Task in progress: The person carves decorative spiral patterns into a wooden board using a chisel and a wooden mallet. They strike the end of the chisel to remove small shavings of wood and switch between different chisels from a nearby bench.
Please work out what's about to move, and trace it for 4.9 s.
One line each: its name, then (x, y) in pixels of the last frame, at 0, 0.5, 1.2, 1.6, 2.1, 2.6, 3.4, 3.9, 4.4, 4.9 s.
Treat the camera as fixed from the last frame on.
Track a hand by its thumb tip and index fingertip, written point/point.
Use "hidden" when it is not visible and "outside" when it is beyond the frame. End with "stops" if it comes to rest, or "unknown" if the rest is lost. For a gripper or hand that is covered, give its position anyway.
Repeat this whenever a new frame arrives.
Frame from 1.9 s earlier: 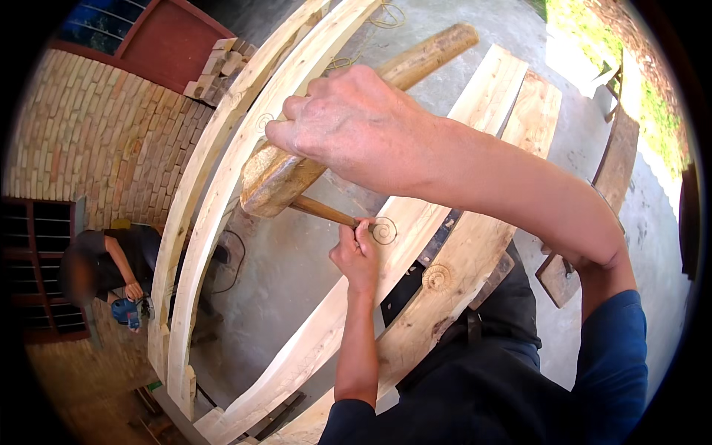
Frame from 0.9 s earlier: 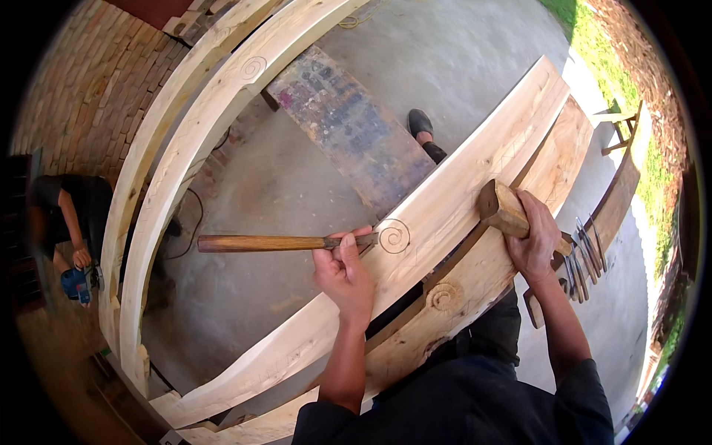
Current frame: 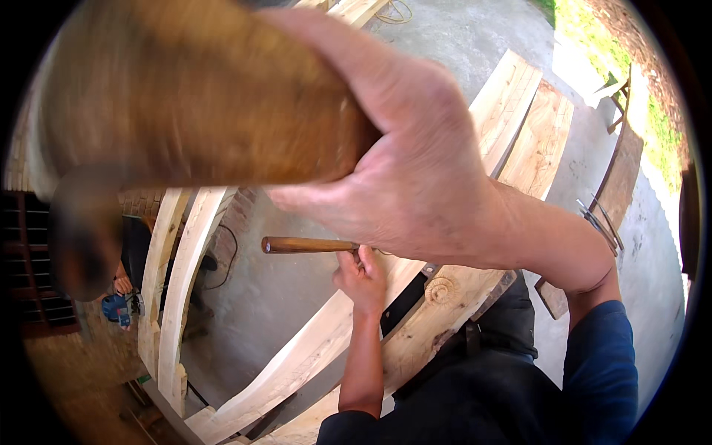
wooden mallet: (222, 100) (492, 190) (496, 214) stops
long chisel with brown wooden handle: (325, 245) (288, 284) (305, 333) (306, 329) stops
left hand: (364, 244)/(362, 241) (323, 282)/(325, 282) (333, 332)/(336, 331) stops
right hand: (283, 162)/(257, 99) (498, 194)/(487, 157) (487, 213)/(490, 181) stops

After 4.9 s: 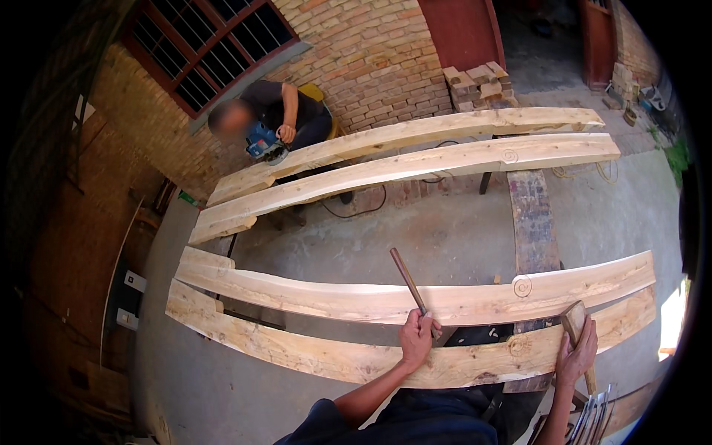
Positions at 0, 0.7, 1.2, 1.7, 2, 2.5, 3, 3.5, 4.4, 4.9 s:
long chisel with brown wooden handle: (414, 289) (416, 289) (416, 291) (423, 278) (442, 265) (449, 264) (452, 265) (442, 261) (459, 271) (470, 278)
left hand: (430, 313)/(431, 316) (432, 312)/(433, 315) (430, 313)/(432, 317) (438, 292)/(439, 296) (456, 281)/(456, 283) (467, 284)/(467, 286) (470, 286)/(470, 287) (456, 278)/(457, 284) (453, 269)/(451, 272) (480, 309)/(479, 309)
right hand: (572, 337)/(592, 315) (575, 333)/(593, 315) (534, 358)/(548, 337) (498, 386)/(503, 381) (523, 366)/(527, 360) (506, 372)/(506, 365) (512, 372)/(509, 366) (501, 366)/(503, 359) (489, 348)/(492, 348) (514, 357)/(526, 347)

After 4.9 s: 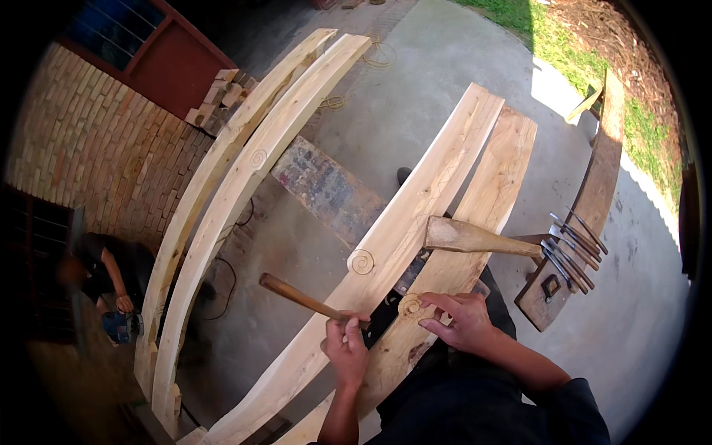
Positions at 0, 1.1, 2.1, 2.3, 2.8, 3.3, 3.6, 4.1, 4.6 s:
long chisel with brown wooden handle: (316, 306) (585, 295) (435, 302) (438, 299) (425, 268) (321, 143) (349, 163) (375, 196) (424, 150)
left hand: (352, 317)/(352, 317) (457, 332)/(456, 323) (447, 329)/(441, 318) (449, 331)/(445, 318) (427, 326)/(413, 310) (173, 325)/(186, 310) (229, 347)/(239, 340) (259, 354)/(258, 351) (264, 285)/(268, 272)
right hand: (423, 323)/(425, 305) (578, 281)/(572, 285) (428, 324)/(431, 315) (431, 317)/(432, 313) (420, 290)/(416, 281) (327, 154)/(324, 135) (356, 177)/(357, 166) (379, 204)/(384, 195) (427, 158)/(432, 153)

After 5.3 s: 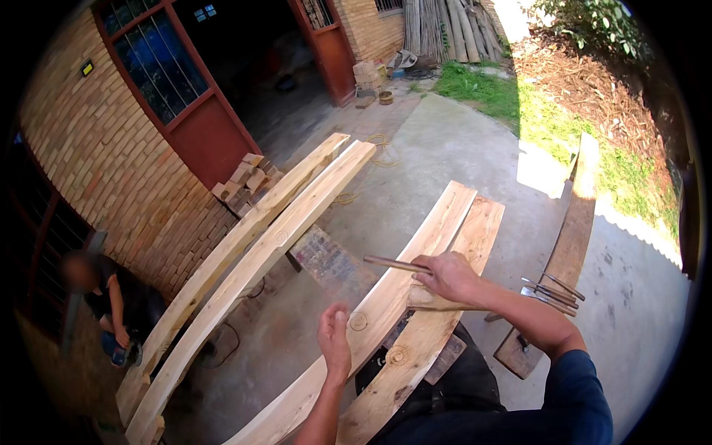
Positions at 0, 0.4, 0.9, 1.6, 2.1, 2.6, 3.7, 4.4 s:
long chisel with brown wooden handle: (412, 267) (372, 394) (365, 398) (359, 403) stops
left hand: (339, 311)/(339, 303) (383, 386)/(387, 376) (367, 391)/(368, 380) (375, 395)/(360, 389) (371, 398)/(360, 395) stops
right hand: (416, 277)/(416, 266) (390, 402)/(388, 393) (397, 393)/(389, 382) (402, 389)/(393, 385) (429, 403)/(426, 400) (412, 397)/(403, 392) (424, 388)/(417, 384) (413, 394)/(406, 385)

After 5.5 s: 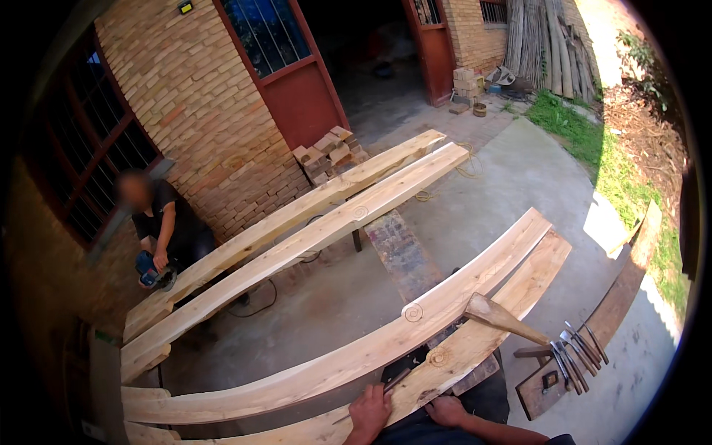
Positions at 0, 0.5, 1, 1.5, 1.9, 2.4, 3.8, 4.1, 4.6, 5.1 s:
long chisel with brown wooden handle: (376, 395) (375, 393) (380, 393) (381, 393) (375, 395) (369, 398) (413, 402) (414, 403) (533, 402) (576, 380)
left hand: (390, 393)/(382, 389) (391, 391)/(384, 387) (394, 391)/(387, 385) (396, 390)/(388, 384) (391, 395)/(384, 387) (386, 398)/(379, 389) (429, 404)/(425, 392) (428, 407)/(426, 392) (453, 406)/(453, 388) (436, 407)/(441, 399)
right hand: (422, 406)/(426, 402) (426, 404)/(428, 398) (442, 400)/(443, 398) (436, 405)/(438, 408) (432, 408)/(431, 415) (426, 410)/(426, 415) (437, 397)/(431, 400) (434, 401)/(430, 404) (526, 401)/(524, 396) (578, 379)/(577, 381)

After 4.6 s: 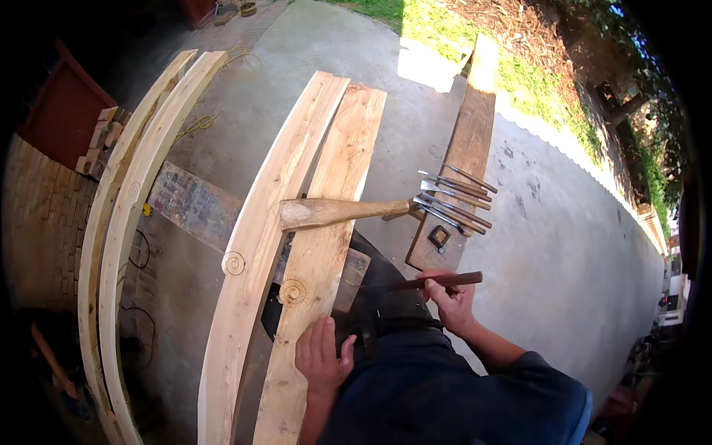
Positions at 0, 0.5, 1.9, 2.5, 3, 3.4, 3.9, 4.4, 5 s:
long chisel with brown wooden handle: (434, 281) (468, 226) (277, 334) (292, 338) (275, 357) stops
left hand: (348, 332)/(331, 318) (336, 337)/(333, 329) (285, 345)/(273, 344) (300, 348)/(287, 349) (286, 369)/(273, 365) (285, 371)/(274, 367) (286, 366)/(275, 365) stops
right hand: (424, 285)/(417, 281) (470, 224)/(471, 225) (311, 321)/(311, 317) (364, 311)/(355, 299) (366, 304)/(365, 297) (366, 302)/(360, 295) (366, 297)/(362, 291) stops

